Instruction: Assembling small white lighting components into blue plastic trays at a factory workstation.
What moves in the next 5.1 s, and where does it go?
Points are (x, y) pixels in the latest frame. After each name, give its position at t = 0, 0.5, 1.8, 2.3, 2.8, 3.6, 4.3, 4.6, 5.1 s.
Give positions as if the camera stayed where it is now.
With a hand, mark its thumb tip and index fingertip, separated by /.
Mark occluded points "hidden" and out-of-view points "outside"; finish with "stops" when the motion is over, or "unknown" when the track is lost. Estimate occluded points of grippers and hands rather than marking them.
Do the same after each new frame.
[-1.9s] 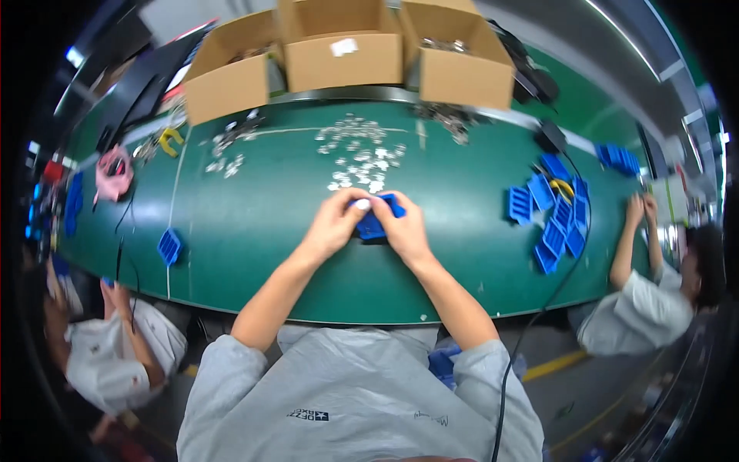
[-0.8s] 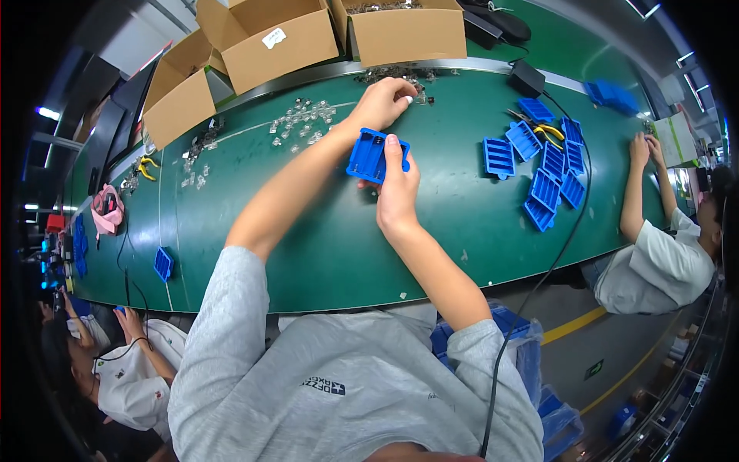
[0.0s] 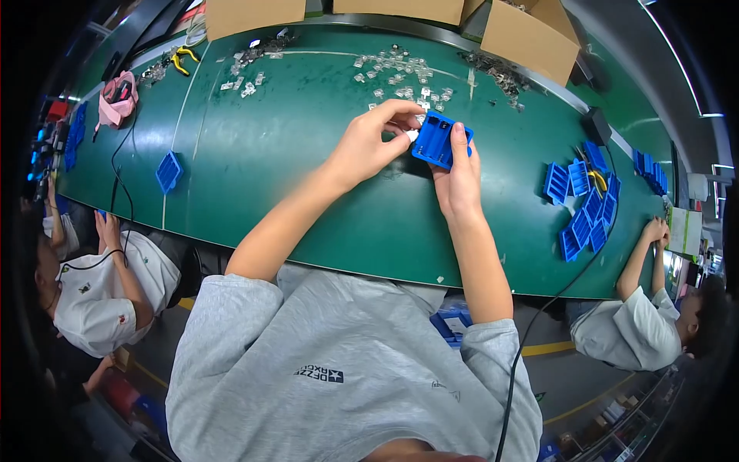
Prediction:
blue plastic tray: (440, 140) (429, 139) (412, 156) (418, 148) (422, 151) (195, 151) (189, 147) stops
blue plastic tray: hidden hidden hidden hidden hidden (541, 243) (427, 144) (423, 140) (486, 138)
small metal contact plate: (418, 124) (394, 103) hidden hidden hidden hidden hidden hidden hidden
left hand: (410, 133)/(418, 111) (393, 113)/(396, 107) (412, 127)/(417, 127) (405, 118)/(417, 126) (408, 125)/(420, 127) (170, 141)/(169, 135) (418, 137)/(421, 136) (408, 128)/(413, 127) (392, 109)/(393, 101)
right hand: (464, 125)/(446, 124) (454, 126)/(432, 122) (433, 139)/(411, 139) (444, 136)/(415, 143) (448, 132)/(419, 147) (533, 225)/(555, 221) (406, 166)/(442, 110) (447, 137)/(436, 127) (507, 130)/(482, 122)

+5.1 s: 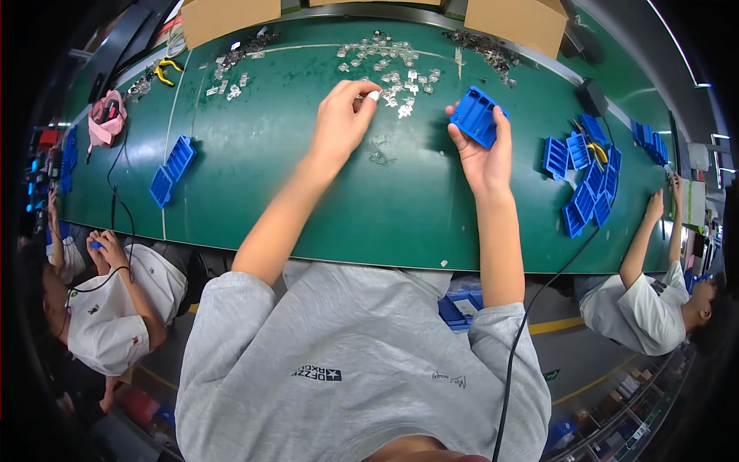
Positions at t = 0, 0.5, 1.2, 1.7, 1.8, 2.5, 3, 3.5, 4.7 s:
blue plastic tray: (477, 117) (464, 118) (445, 127) (442, 129) (439, 131) (421, 138) (421, 140) (423, 137) (447, 128)
small metal contact plate: hidden (387, 86) (416, 123) (413, 122) (408, 120) (400, 110) (401, 116) hidden hidden
left hand: (377, 96)/(378, 88) (385, 95)/(382, 90) (406, 131)/(413, 118) (399, 128)/(410, 115) (398, 125)/(406, 114) (390, 117)/(395, 109) (390, 120)/(394, 112) (398, 112)/(408, 115) (228, 83)/(222, 78)
right hand: (497, 107)/(471, 101) (478, 108)/(452, 102) (457, 116)/(435, 112) (456, 117)/(431, 113) (449, 117)/(425, 113) (432, 125)/(406, 124) (429, 126)/(409, 129) (428, 127)/(413, 125) (461, 119)/(439, 110)

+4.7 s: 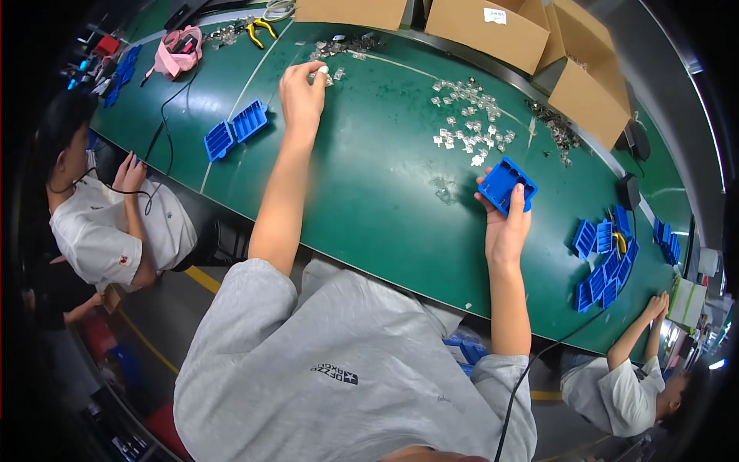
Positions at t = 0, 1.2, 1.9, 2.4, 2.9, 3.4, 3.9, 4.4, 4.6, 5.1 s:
blue plastic tray: (507, 187) (499, 186) (486, 192) (483, 200) (537, 194) (580, 206) (524, 191) (512, 192) (509, 187) (487, 196)
small metal contact plate: (323, 66) (468, 167) (482, 166) hidden hidden hidden hidden hidden hidden hidden
small metal contact plate: hidden hidden hidden hidden hidden (546, 149) (493, 165) (480, 175) (474, 144) (493, 175)
left hand: (325, 68)/(320, 61) (463, 167)/(465, 166) (474, 169)/(477, 164) (475, 182)/(476, 178) (500, 160)/(502, 155) (543, 146)/(548, 143) (489, 170)/(492, 167) (478, 175)/(479, 173) (470, 153)/(473, 147) (482, 174)/(490, 169)
right hand: (525, 184)/(507, 170) (507, 182)/(492, 173) (494, 182)/(476, 175) (486, 184)/(480, 183) (551, 184)/(530, 180) (593, 208)/(573, 191) (540, 183)/(514, 167) (521, 181)/(510, 171) (524, 179)/(502, 168) (489, 185)/(472, 176)

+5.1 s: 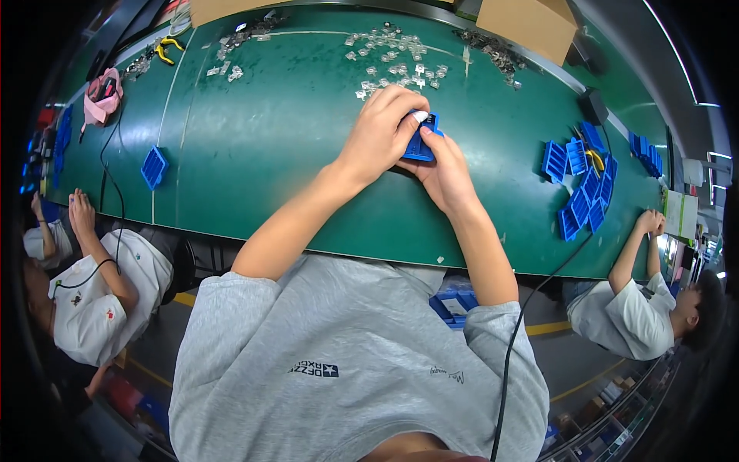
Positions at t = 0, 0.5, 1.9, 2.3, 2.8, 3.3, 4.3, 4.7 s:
blue plastic tray: (418, 137) (418, 137) (397, 133) (176, 135) (158, 126) stops
blue plastic tray: (554, 161) (554, 161) (554, 161) (559, 158) (427, 119) (481, 114) (433, 127) (427, 128)
small metal contact plate: hidden hidden hidden hidden hidden (401, 88) (409, 95) (411, 102)
left hand: (416, 117)/(423, 109) (417, 119)/(424, 107) (392, 95)/(396, 104) (168, 119)/(158, 119) (423, 94)/(419, 111) (396, 91)/(398, 82) (404, 97)/(405, 93) (403, 103)/(405, 96)
right hand: (428, 127)/(408, 122) (430, 125)/(410, 122) (449, 120)/(421, 123) (531, 170)/(551, 163) (432, 153)/(439, 139) (485, 107)/(473, 94) (445, 115)/(421, 115) (438, 117)/(417, 116)

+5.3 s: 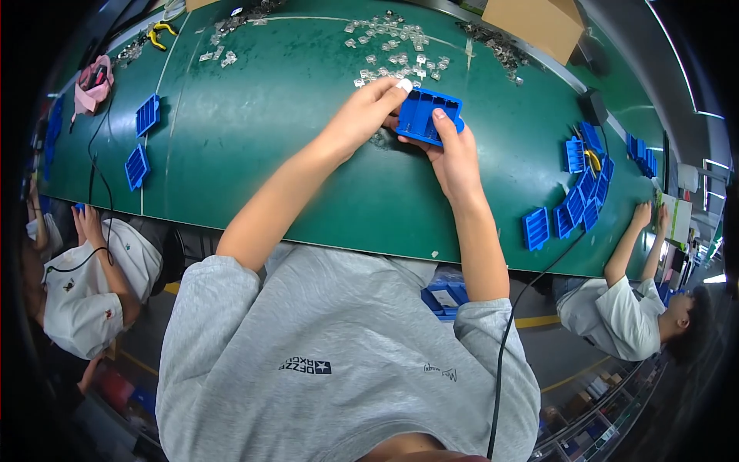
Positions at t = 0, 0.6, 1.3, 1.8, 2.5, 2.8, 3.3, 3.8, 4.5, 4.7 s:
blue plastic tray: (430, 117) (431, 121) (438, 111) (433, 119) (442, 111) (417, 118) (417, 118) (422, 133) (553, 136) (558, 138)
small metal contact plate: hidden hidden (216, 56) (352, 76) (397, 82) (412, 89) hidden hidden hidden hidden
left hand: (407, 87)/(412, 90) (415, 95)/(427, 99) (214, 65)/(211, 57) (335, 74)/(339, 70) (396, 88)/(396, 87) (404, 92)/(407, 84) (407, 99)/(410, 89) (414, 116)/(415, 111) (509, 71)/(512, 65) (510, 75)/(512, 70)
right hand: (441, 108)/(420, 102) (423, 132)/(436, 105) (458, 104)/(440, 95) (455, 104)/(423, 95) (460, 102)/(437, 95) (435, 109)/(413, 105) (427, 112)/(412, 104) (423, 114)/(420, 117) (567, 137)/(549, 124) (571, 142)/(553, 130)

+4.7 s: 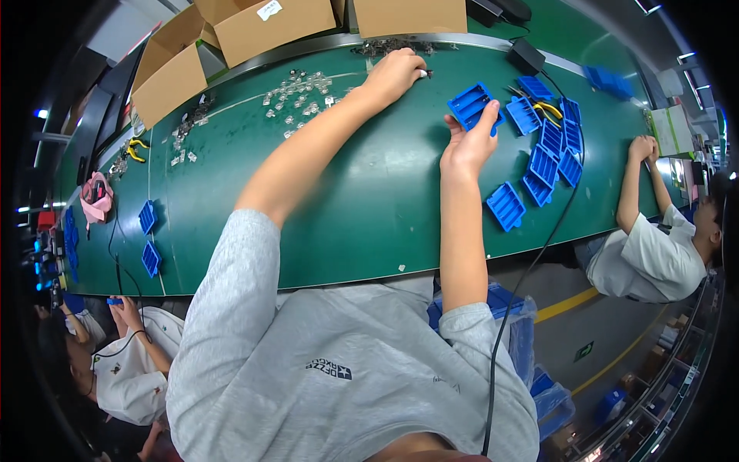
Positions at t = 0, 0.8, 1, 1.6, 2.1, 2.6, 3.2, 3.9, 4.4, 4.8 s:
blue plastic tray: (475, 109) (331, 144) (326, 149) (305, 166) (302, 172) (309, 172) (297, 178) (307, 178) (212, 209) (151, 236)
blue plastic tray: (505, 207) (505, 207) (505, 207) (505, 207) (505, 207) (505, 207) (505, 207) (505, 207) (505, 207) (454, 181)
small metal contact plate: (428, 73) (336, 136) (335, 141) (324, 137) hidden hidden hidden hidden hidden hidden
left hand: (423, 71)/(425, 65) (331, 141)/(334, 138) (327, 144)/(332, 135) (318, 140)/(318, 133) (329, 149)/(331, 138) (327, 146)/(333, 136) (321, 147)/(324, 136) (327, 149)/(332, 147) (197, 194)/(199, 194) (236, 167)/(238, 152)
right hand: (500, 104)/(480, 103) (373, 117)/(358, 123) (371, 121)/(359, 126) (344, 148)/(333, 145) (337, 155)/(327, 156) (351, 145)/(338, 152) (346, 143)/(334, 155) (351, 145)/(344, 157) (469, 188)/(488, 170) (442, 192)/(468, 163)

